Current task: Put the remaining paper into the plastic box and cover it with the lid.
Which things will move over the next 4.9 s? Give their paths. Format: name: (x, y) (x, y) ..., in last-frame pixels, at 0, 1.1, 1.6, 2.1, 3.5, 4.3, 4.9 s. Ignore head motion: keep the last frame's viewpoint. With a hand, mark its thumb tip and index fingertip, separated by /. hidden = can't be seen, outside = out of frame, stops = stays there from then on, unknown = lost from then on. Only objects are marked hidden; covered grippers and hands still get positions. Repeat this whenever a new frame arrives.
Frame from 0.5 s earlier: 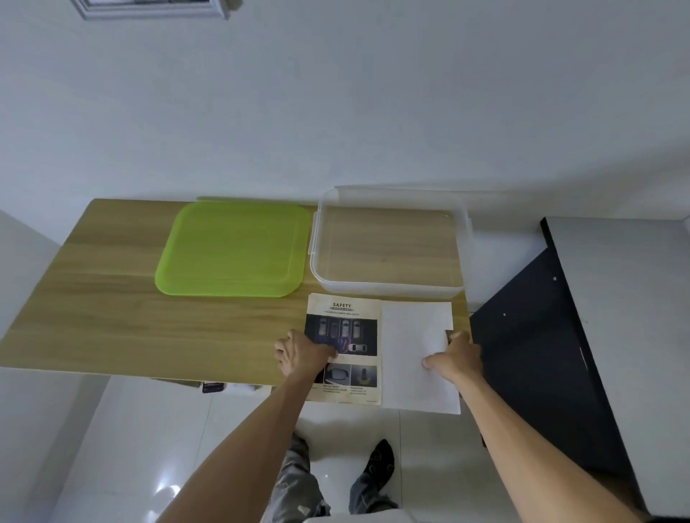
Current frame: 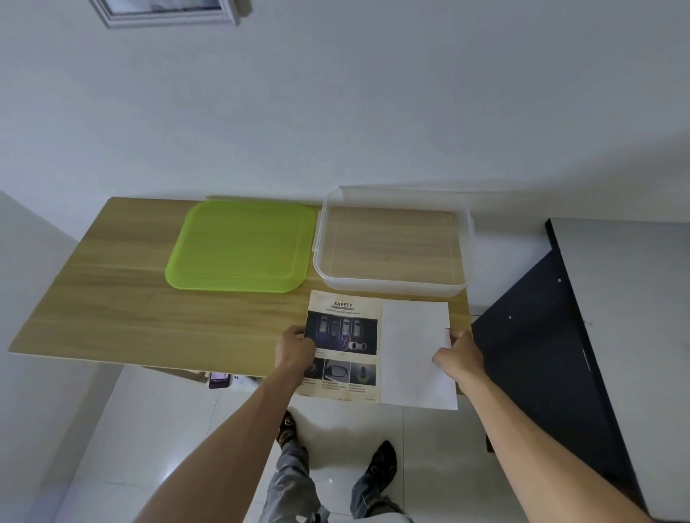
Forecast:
paper with printed car page and blank white page: (379, 349) (361, 316) (396, 238) (394, 248) (395, 256) stops
green plastic lid: (243, 246) (243, 246) (243, 246) (243, 246) (243, 246) (241, 246) (216, 231)
left hand: (307, 349)/(312, 332) (275, 322)/(272, 297) (324, 240)/(321, 223) (340, 242)/(338, 228) (312, 218)/(304, 206) (198, 247)/(176, 240) (156, 237)/(152, 228)
right hand: (437, 360)/(448, 339) (423, 335)/(437, 310) (453, 245)/(465, 229) (445, 241)/(455, 234) (353, 216)/(360, 197) (273, 247)/(306, 228) (260, 234)/(282, 223)

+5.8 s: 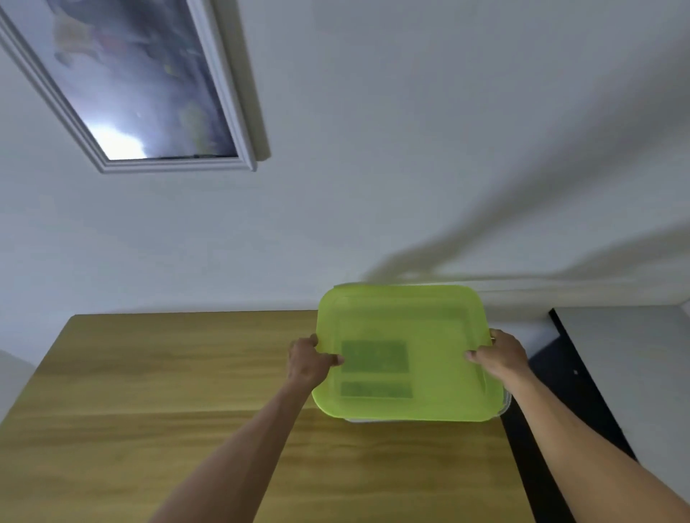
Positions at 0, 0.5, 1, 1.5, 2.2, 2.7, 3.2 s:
green plastic lid: (408, 353) (419, 354) stops
left hand: (344, 360)/(314, 340) (358, 366)/(325, 349) (362, 369)/(337, 362) (356, 364)/(335, 347) (388, 341)/(354, 315) (387, 341)/(354, 315) (386, 342)/(363, 324)
right hand: (468, 356)/(475, 344) (479, 354)/(487, 353) (479, 354)/(492, 350) (478, 353)/(496, 322) (449, 334)/(458, 308) (447, 332)/(458, 307) (447, 335)/(457, 327)

